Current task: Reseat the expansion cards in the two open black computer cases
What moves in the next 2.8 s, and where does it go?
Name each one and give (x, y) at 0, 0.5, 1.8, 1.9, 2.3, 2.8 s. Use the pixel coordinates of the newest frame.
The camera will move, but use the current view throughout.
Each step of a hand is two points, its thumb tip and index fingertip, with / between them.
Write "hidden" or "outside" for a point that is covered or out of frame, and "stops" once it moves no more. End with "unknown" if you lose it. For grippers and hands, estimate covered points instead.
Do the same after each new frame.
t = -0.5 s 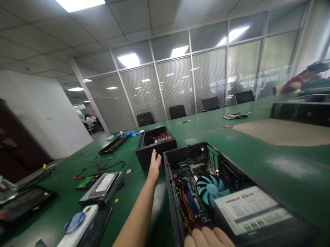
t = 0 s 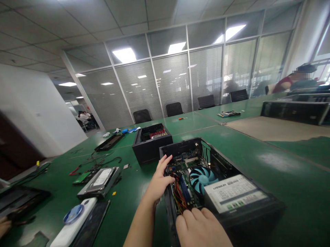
black computer case with blue fan: (214, 187) (216, 207) (193, 224) (199, 225) (199, 220) (207, 205)
left hand: (172, 179)/(172, 157) (173, 177)/(163, 158) unknown
right hand: (175, 231)/(183, 230) outside/(184, 236) outside outside outside (182, 164)/(183, 160)

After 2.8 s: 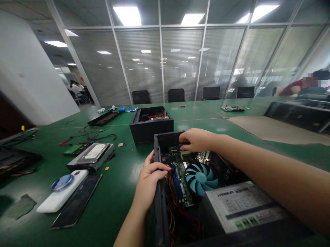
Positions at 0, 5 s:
black computer case with blue fan: (211, 192) (197, 174)
right hand: (183, 149)/(184, 145) (182, 140)/(183, 142)

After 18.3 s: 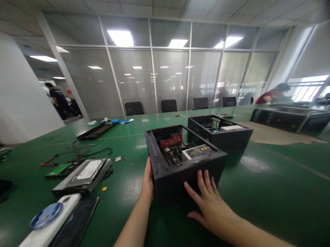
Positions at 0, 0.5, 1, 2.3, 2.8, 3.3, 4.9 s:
black computer case with red expansion card: (183, 165) (166, 139) (159, 131) stops
black computer case with blue fan: (220, 133) (220, 133) (220, 133) (228, 150) (239, 185) (229, 190) (227, 197)
left hand: (151, 164)/(155, 159) (151, 164)/(147, 157) (152, 164)/(150, 155) (155, 165)/(156, 158) (163, 168)/(161, 157) (167, 169)/(165, 157) unknown
right hand: (193, 209)/(185, 184) (165, 167)/(163, 148) (160, 152)/(159, 138) (219, 158)/(228, 161) (206, 227)/(220, 231) outside/(230, 240) (195, 148)/(190, 147)

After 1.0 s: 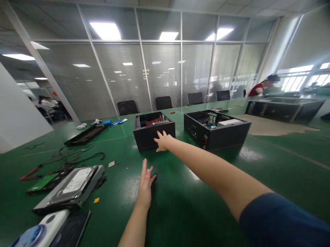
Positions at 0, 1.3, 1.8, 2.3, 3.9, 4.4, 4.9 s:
black computer case with blue fan: (216, 130) (230, 148) (253, 197) (238, 199) (231, 198) (230, 200) (227, 197)
left hand: (148, 169)/(145, 160) (151, 170)/(152, 161) (161, 173)/(157, 160) (164, 174)/(162, 160) unknown
right hand: (157, 154)/(155, 139) (220, 157)/(229, 160) outside outside (193, 147)/(188, 146) (192, 148)/(187, 146) (190, 148)/(187, 146)

